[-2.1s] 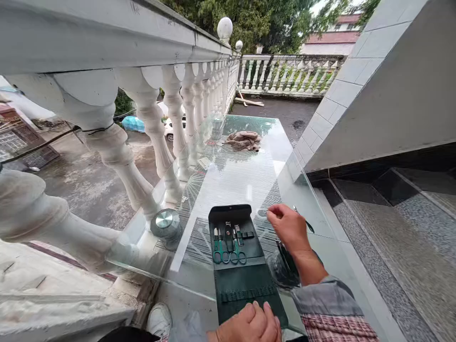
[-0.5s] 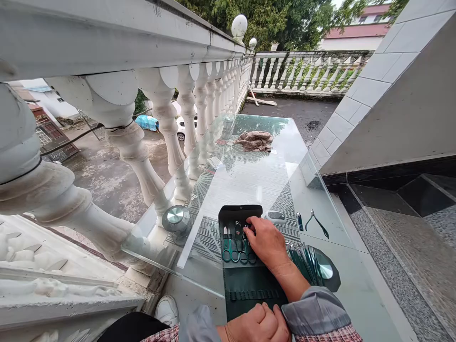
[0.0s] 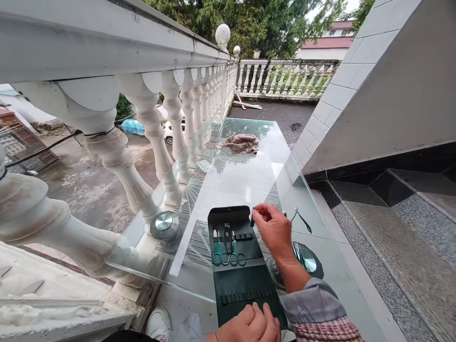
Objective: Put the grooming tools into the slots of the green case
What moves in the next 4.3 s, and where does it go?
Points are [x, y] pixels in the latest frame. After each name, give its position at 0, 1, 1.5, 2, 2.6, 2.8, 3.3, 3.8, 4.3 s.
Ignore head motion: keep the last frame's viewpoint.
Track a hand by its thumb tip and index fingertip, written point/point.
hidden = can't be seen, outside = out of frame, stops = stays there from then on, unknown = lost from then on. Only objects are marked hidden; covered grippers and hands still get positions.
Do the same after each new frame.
medium green nail clipper: [253, 219] [275, 218] [277, 216] [278, 217] stops
green-handled small scissors: [237, 253] [237, 253] [237, 253] [237, 253] [237, 253] [237, 253] [256, 256] [277, 222] [273, 223]
left hand: [274, 339]/[278, 322] [273, 335]/[279, 322] outside/[280, 323] outside/[281, 324] outside/[279, 323] outside/[279, 324] outside/[279, 324] outside/[282, 323] outside/[282, 325]
right hand: [256, 212]/[255, 211] [280, 225]/[276, 224] [282, 221]/[278, 216] [275, 220]/[273, 215] [246, 259]/[247, 265] [247, 258]/[247, 265] [267, 259]/[273, 271] [281, 227]/[282, 232] [255, 235]/[253, 238]

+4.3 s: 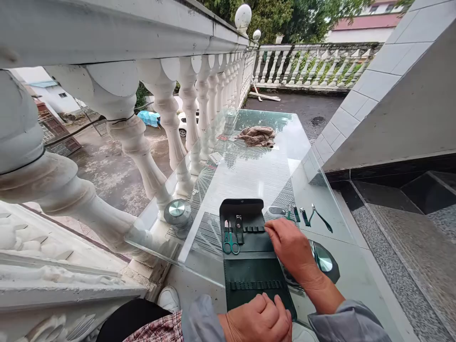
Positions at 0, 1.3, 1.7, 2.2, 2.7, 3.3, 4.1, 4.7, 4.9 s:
large green nail clipper: [239, 223] [235, 224] [237, 211] [280, 211] [275, 212] [276, 210] [281, 209] stops
left hand: [289, 338]/[291, 315] [284, 335]/[281, 321] [285, 335]/[282, 322] [285, 333]/[287, 313] [279, 329]/[286, 313] stops
right hand: [268, 227]/[266, 230] [233, 224]/[240, 227] [235, 214]/[237, 220] [279, 205]/[286, 200] [282, 207]/[282, 204] [282, 223]/[273, 216] [282, 219]/[277, 216] [284, 218]/[279, 215] [285, 218]/[283, 211]

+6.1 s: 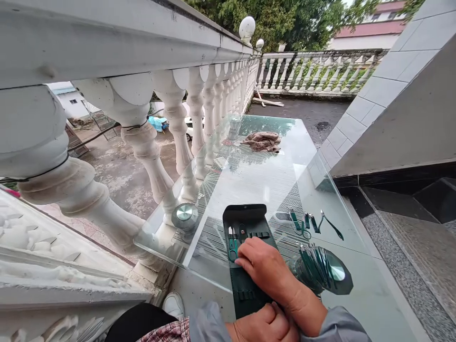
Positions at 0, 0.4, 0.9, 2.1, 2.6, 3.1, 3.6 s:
green-handled small scissors: [235, 250] [236, 251] [243, 265] [282, 225] stops
left hand: outside/[293, 330] outside/[293, 336] outside/[300, 330] outside/[302, 327] outside/[292, 337] stops
right hand: [240, 257]/[243, 260] [244, 258]/[245, 263] [255, 271]/[258, 280] [262, 239]/[259, 242] [238, 259]/[233, 254] [236, 257]/[233, 257] [240, 239]/[236, 237]

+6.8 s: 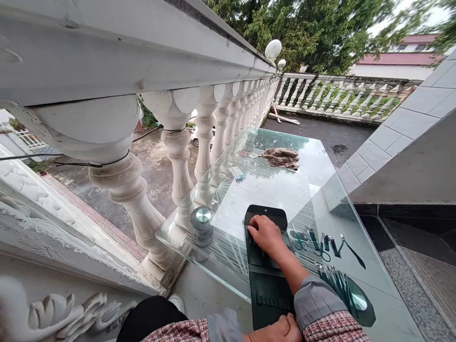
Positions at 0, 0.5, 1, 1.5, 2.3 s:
green manicure case: [269, 270] [269, 270] [283, 269] [271, 263] [271, 263]
slim silver-tipped green tool: [251, 236] [252, 235] [277, 219] [299, 231] [343, 250]
right hand: [252, 227]/[251, 228] [251, 227]/[255, 227] [272, 211]/[278, 212] [301, 229]/[307, 227] [349, 250]/[353, 244]

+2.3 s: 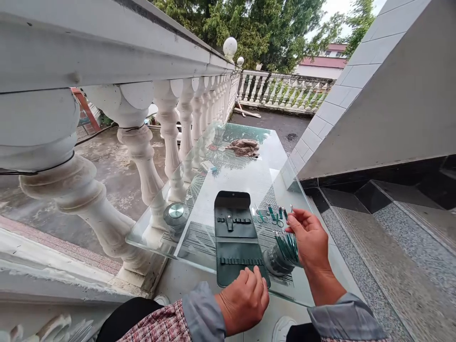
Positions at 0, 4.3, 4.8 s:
right hand: [289, 215]/[293, 211] [303, 240]/[304, 248] [306, 238]/[304, 245]

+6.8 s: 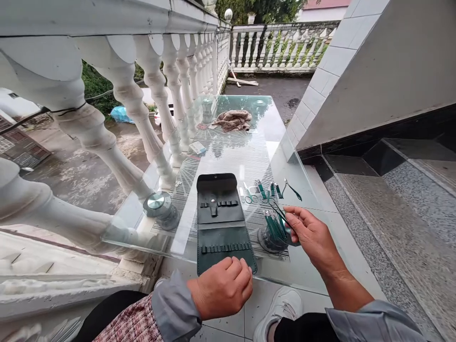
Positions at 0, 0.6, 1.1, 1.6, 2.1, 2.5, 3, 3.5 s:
dark green tweezers: [280, 214] [249, 226] [230, 219] [206, 231] [204, 239] [204, 249] [202, 248] [204, 255]
left hand: [247, 285]/[252, 274] [247, 294]/[250, 277] [241, 293]/[243, 274] [243, 298]/[243, 278] [244, 299]/[242, 281] [244, 299]/[240, 293] [244, 300]/[240, 287] [253, 324]/[257, 302]
right hand: [285, 213]/[283, 210] [247, 220]/[245, 212] [226, 217]/[226, 211] [206, 224]/[202, 215] [200, 224]/[195, 224] [196, 234]/[198, 240] [200, 228]/[196, 231] [277, 208]/[279, 204]

